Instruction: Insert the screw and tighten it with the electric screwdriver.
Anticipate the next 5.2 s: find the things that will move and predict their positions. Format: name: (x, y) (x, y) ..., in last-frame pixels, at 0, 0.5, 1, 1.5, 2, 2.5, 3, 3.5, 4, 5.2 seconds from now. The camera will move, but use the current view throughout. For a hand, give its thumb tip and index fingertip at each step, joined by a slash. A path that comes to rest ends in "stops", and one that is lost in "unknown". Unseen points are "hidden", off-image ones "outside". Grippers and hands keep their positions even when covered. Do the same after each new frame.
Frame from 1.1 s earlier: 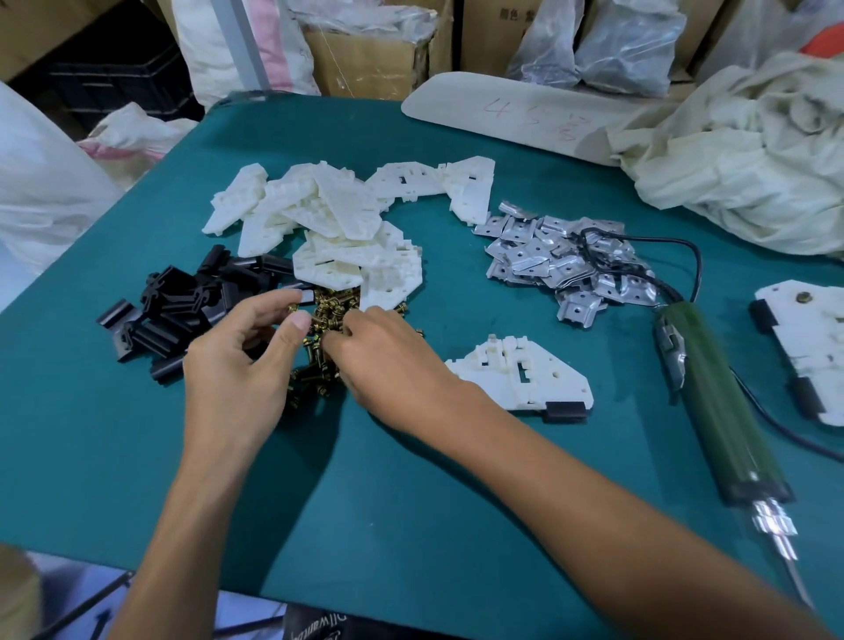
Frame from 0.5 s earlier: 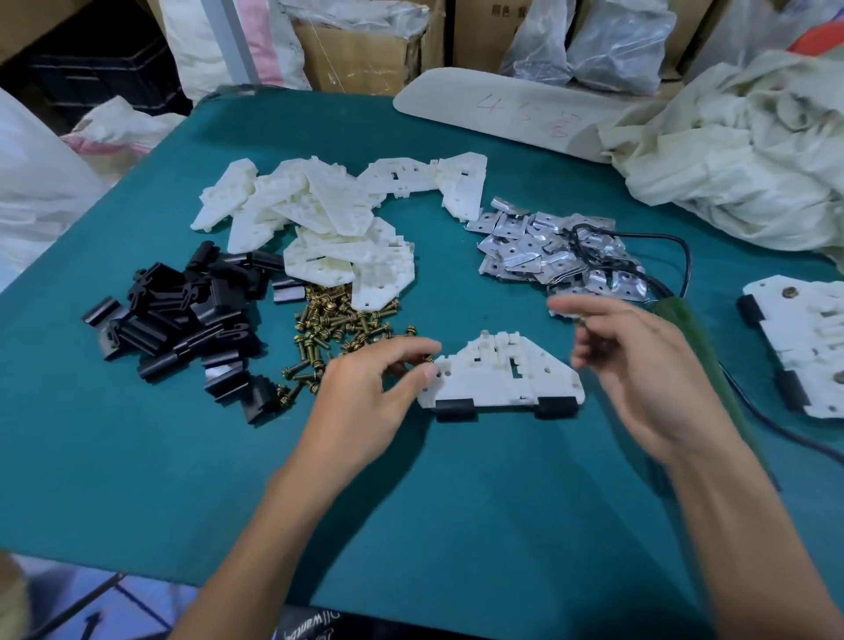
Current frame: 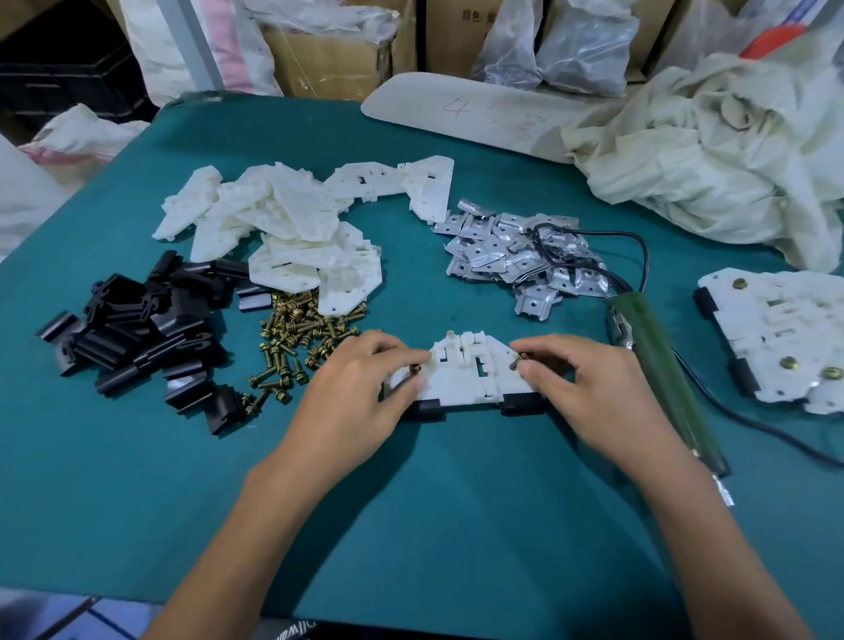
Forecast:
white plastic plate with black clips: (467, 375) (467, 375) (468, 373) (476, 374) (488, 383) (487, 383) (487, 384) (486, 385) (489, 387) (493, 387)
green electric screwdriver: (666, 376) (666, 376) (666, 376) (681, 394) (767, 283) (700, 187) (642, 187) (624, 192) (642, 192) (740, 184)
brass screw: (415, 368) (474, 373) (537, 377) stops
left hand: (422, 374)/(428, 352) (433, 372)/(434, 366) (437, 376)/(429, 339) (498, 412)/(468, 322) (509, 423)/(480, 333) (507, 422)/(480, 332) (508, 423)/(479, 332) (508, 423)/(479, 332) (508, 424)/(481, 333) (526, 439)/(490, 343)
right hand: (523, 364)/(510, 350) (511, 361)/(512, 356) (504, 361)/(536, 359) (643, 392)/(658, 381) (804, 237)/(716, 261) (643, 173)/(619, 220) (541, 207)/(548, 228) (539, 227)/(556, 250) (553, 193)/(568, 230) (607, 197)/(617, 236)

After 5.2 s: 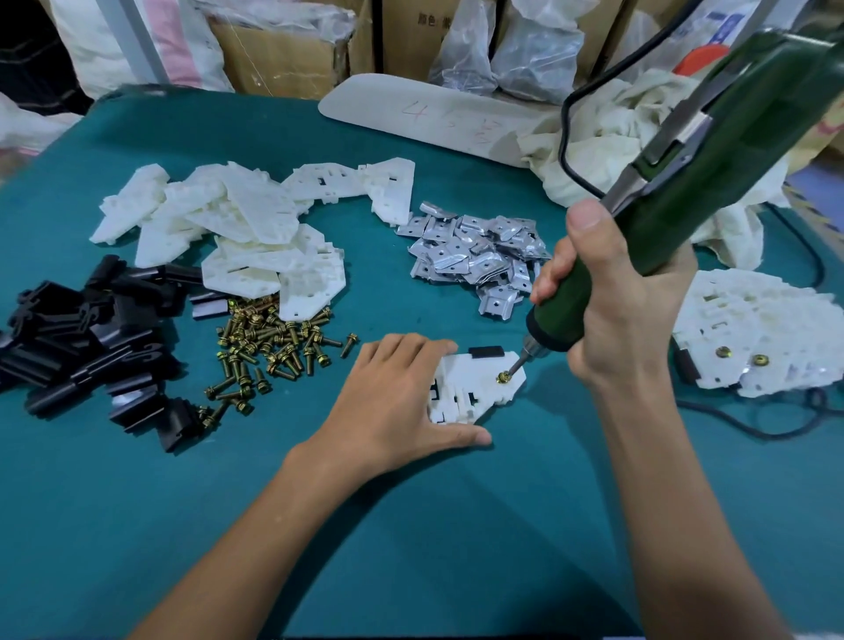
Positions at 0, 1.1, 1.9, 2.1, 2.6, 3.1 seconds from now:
white plastic plate with black clips: (460, 387) (459, 385) (461, 382) (459, 383) (449, 366) (419, 345)
green electric screwdriver: (679, 191) (628, 189) (665, 183) (654, 185) (683, 192) (600, 379)
brass screw: (504, 377) (504, 377) (504, 377) (504, 377) (490, 346) hidden
left hand: (493, 437)/(455, 344) (492, 431)/(455, 343) (493, 436)/(460, 337) (491, 434)/(458, 338) (482, 403)/(455, 334) (376, 288)/(455, 331)
right hand: (562, 202)/(572, 238) (532, 220)/(546, 239) (569, 184)/(578, 226) (541, 203)/(557, 234) (617, 182)/(628, 203) (578, 351)/(629, 356)

